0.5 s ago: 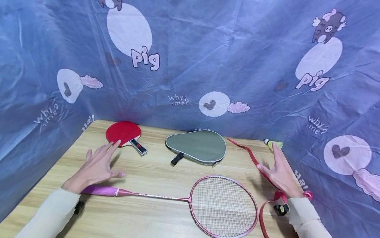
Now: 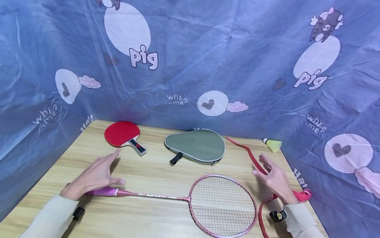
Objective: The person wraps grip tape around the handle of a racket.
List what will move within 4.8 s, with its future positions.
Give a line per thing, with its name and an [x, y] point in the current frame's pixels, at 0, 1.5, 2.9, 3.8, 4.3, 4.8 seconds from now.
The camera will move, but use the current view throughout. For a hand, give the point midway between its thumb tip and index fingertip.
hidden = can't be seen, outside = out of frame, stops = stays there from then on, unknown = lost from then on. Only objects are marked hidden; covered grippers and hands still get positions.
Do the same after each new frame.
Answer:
pink badminton racket: [172, 198] [172, 197] [178, 188] [183, 190] [184, 187] [186, 179]
left hand: [125, 166] [123, 199] [128, 190] [132, 206] [134, 208] [136, 203]
right hand: [262, 163] [245, 185] [254, 173] [255, 157] [257, 149] [268, 143]

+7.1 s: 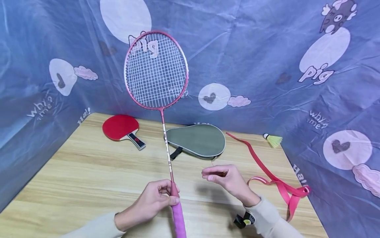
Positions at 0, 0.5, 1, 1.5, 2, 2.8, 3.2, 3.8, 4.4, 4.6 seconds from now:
pink badminton racket: [164, 129] [153, 124] [146, 119] [139, 121] [135, 127] [132, 140] [130, 142] [133, 156] stops
left hand: [181, 201] [184, 182] [188, 169] [188, 164] [189, 162] [189, 164] [190, 168] [196, 174] stops
right hand: [208, 177] [204, 185] [201, 186] [203, 182] [208, 177] [214, 177] [215, 178] [220, 179] [229, 169] [240, 166]

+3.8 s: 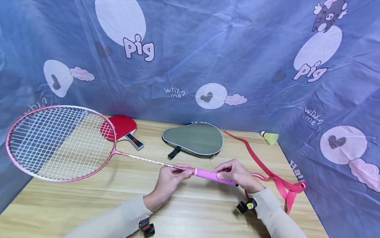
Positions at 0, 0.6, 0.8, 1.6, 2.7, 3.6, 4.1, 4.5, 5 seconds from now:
red grip tape: [275, 178] [275, 178] [275, 178] [275, 178] [277, 178] [278, 172] [252, 161] [271, 174] [270, 177]
right hand: [219, 177] [228, 167] [238, 163] [298, 164] [283, 182] [283, 163] [255, 150] [229, 151] [205, 153]

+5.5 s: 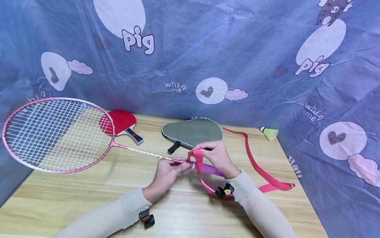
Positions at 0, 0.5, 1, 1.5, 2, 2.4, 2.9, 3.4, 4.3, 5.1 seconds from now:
red grip tape: [265, 188] [266, 188] [268, 188] [268, 188] [270, 187] [273, 185] [267, 189] stops
right hand: [197, 151] [208, 150] [207, 156] [205, 157] [206, 154] [210, 143] [195, 161] stops

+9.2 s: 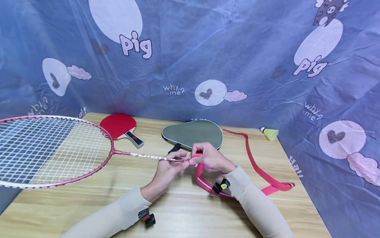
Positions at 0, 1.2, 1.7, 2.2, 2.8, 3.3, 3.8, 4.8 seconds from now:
left hand: [191, 160] [191, 164] [193, 165] [193, 161] [194, 165] [194, 167] [193, 166] [194, 160]

